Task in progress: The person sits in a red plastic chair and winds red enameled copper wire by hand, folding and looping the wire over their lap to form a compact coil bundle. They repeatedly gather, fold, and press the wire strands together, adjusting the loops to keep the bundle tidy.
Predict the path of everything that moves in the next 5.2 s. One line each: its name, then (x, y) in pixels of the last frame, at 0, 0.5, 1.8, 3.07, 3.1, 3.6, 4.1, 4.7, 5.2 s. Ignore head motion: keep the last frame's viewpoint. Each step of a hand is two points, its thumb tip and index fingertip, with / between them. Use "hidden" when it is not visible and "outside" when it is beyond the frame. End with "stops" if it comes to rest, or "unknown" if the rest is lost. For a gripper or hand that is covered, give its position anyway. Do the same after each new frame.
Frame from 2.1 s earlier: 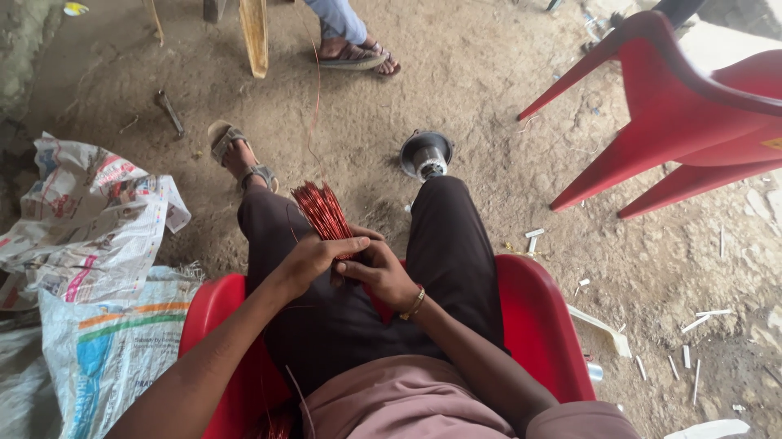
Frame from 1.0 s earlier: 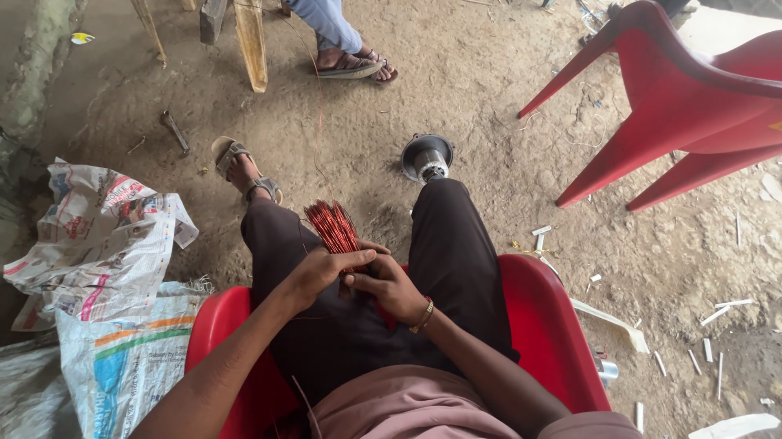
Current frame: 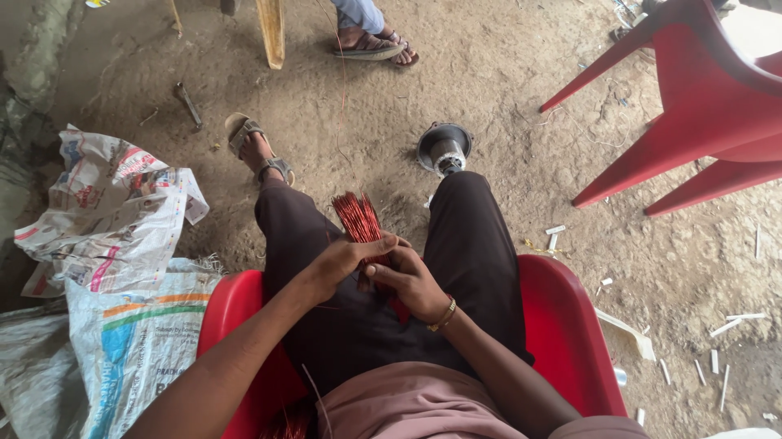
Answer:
left hand: (392, 239)/(400, 255) (390, 246)/(407, 251) (377, 224)/(388, 223) (378, 229)/(393, 230) (378, 228)/(393, 230) (374, 232)/(390, 235) (371, 231)/(384, 238) stops
right hand: (369, 268)/(361, 258) (369, 275)/(360, 266) (393, 240)/(390, 232) (394, 239)/(390, 230) (394, 239)/(390, 231) (390, 241)/(386, 231) stops

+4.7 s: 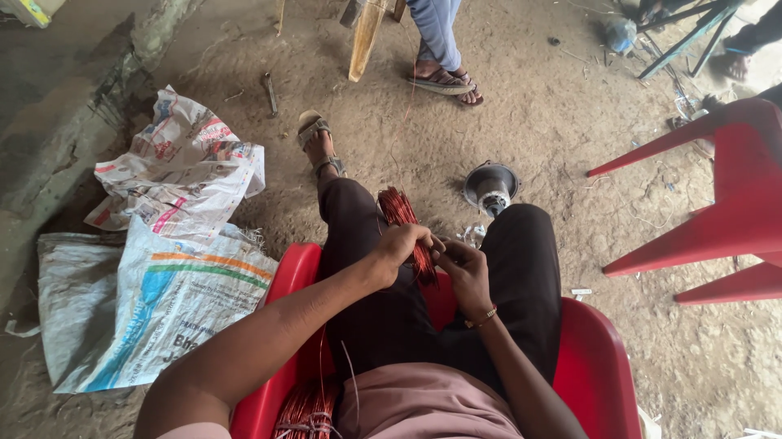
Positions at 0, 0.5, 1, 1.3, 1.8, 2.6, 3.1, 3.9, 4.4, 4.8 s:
red copper wire coil: (407, 234) (408, 234) (406, 234) (406, 233) (406, 235) (390, 234) (390, 237) (372, 233) (370, 240) (371, 232)
left hand: (429, 239)/(440, 250) (431, 241)/(437, 253) (428, 243)/(440, 253) (428, 241)/(439, 251) (426, 241)/(437, 251) (393, 246)/(406, 245) (382, 241)/(398, 241) (351, 244)/(362, 245) (348, 241)/(353, 243) (358, 223)/(363, 226)
right hand: (436, 253)/(432, 245) (439, 257)/(436, 249) (434, 257)/(432, 246) (433, 255)/(431, 248) (432, 255)/(429, 243) (412, 264)/(412, 251) (418, 266)/(419, 255) (396, 273)/(394, 263) (391, 272)/(388, 263) (379, 267)/(379, 264)

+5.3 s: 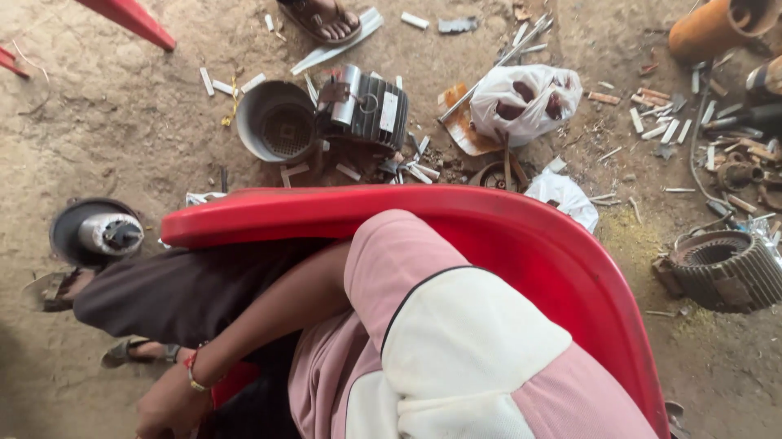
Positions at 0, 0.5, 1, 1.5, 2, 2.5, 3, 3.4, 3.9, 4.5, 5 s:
left hand: (114, 408)/(116, 398) outside outside outside/(121, 436) outside outside outside outside outside outside outside
right hand: outside (216, 407)/(204, 414) (186, 420)/(168, 429) (159, 385)/(159, 397) (51, 314)/(57, 324) (51, 279)/(50, 288) (133, 404)/(126, 414) (174, 427)/(159, 433) (102, 352)/(102, 358) (49, 254)/(64, 264) (165, 424)/(166, 417)

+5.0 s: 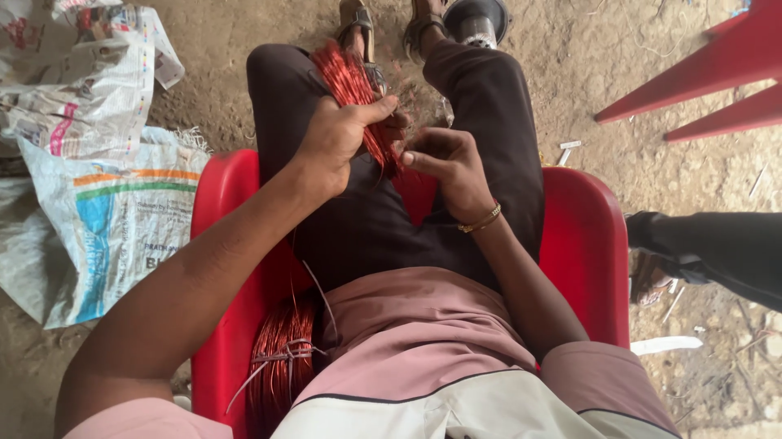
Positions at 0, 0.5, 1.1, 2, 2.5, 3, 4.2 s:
red copper wire coil: (359, 107) (369, 101) (428, 165) (388, 164) (390, 118) (343, 78) (305, 68)
left hand: (388, 100)/(394, 107) (404, 84)/(408, 86) (465, 128)/(455, 139) (405, 145)/(412, 150) (421, 77)/(427, 74) (360, 19)/(374, 24) outside
right hand: (405, 157)/(405, 155) (445, 124)/(439, 125) (474, 116)/(465, 103) (482, 105)/(474, 107) (488, 80)/(477, 94) outside outside

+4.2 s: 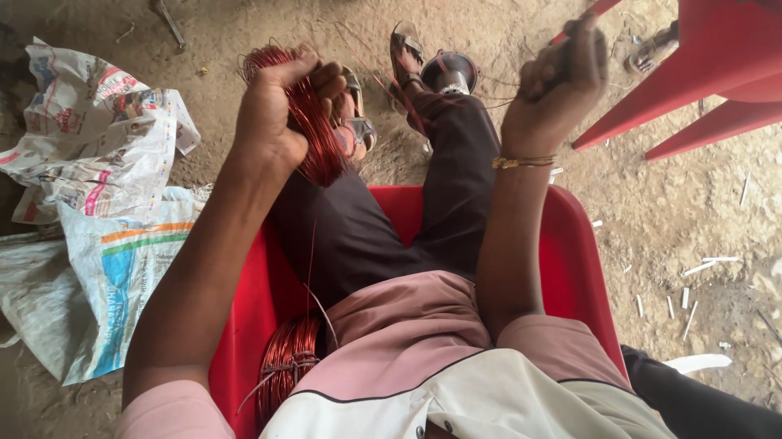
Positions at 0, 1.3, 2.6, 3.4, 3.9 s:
red copper wire coil: (299, 116) (297, 117) (303, 114) (301, 113) (315, 114)
left hand: (309, 57)/(316, 61) (291, 65)/(305, 65) (294, 57)/(307, 56) (292, 59)/(304, 59) (311, 71)/(323, 58)
right hand: (600, 24)/(573, 36) (676, 41)/(648, 28) (395, 70)/(393, 83) (333, 114)/(337, 109) (342, 118)/(339, 107)

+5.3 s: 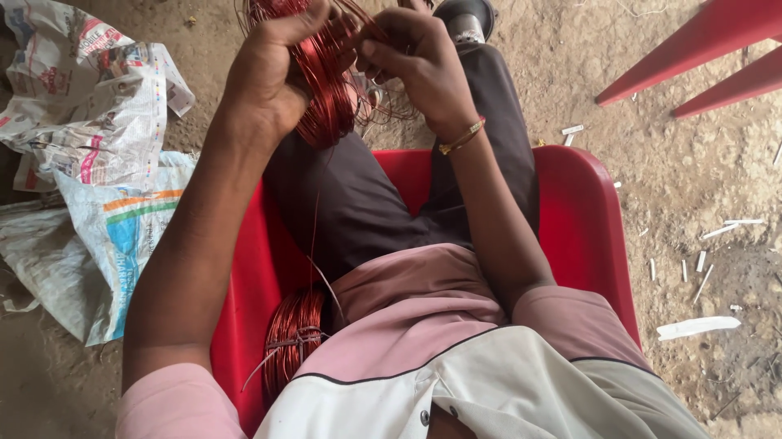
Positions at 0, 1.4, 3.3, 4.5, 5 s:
red copper wire coil: (314, 67) (291, 69) (303, 72) stops
left hand: (315, 6)/(328, 9) (292, 9)/(302, 7) (302, 20)/(313, 20) (296, 14)/(305, 20) (298, 13)/(305, 18)

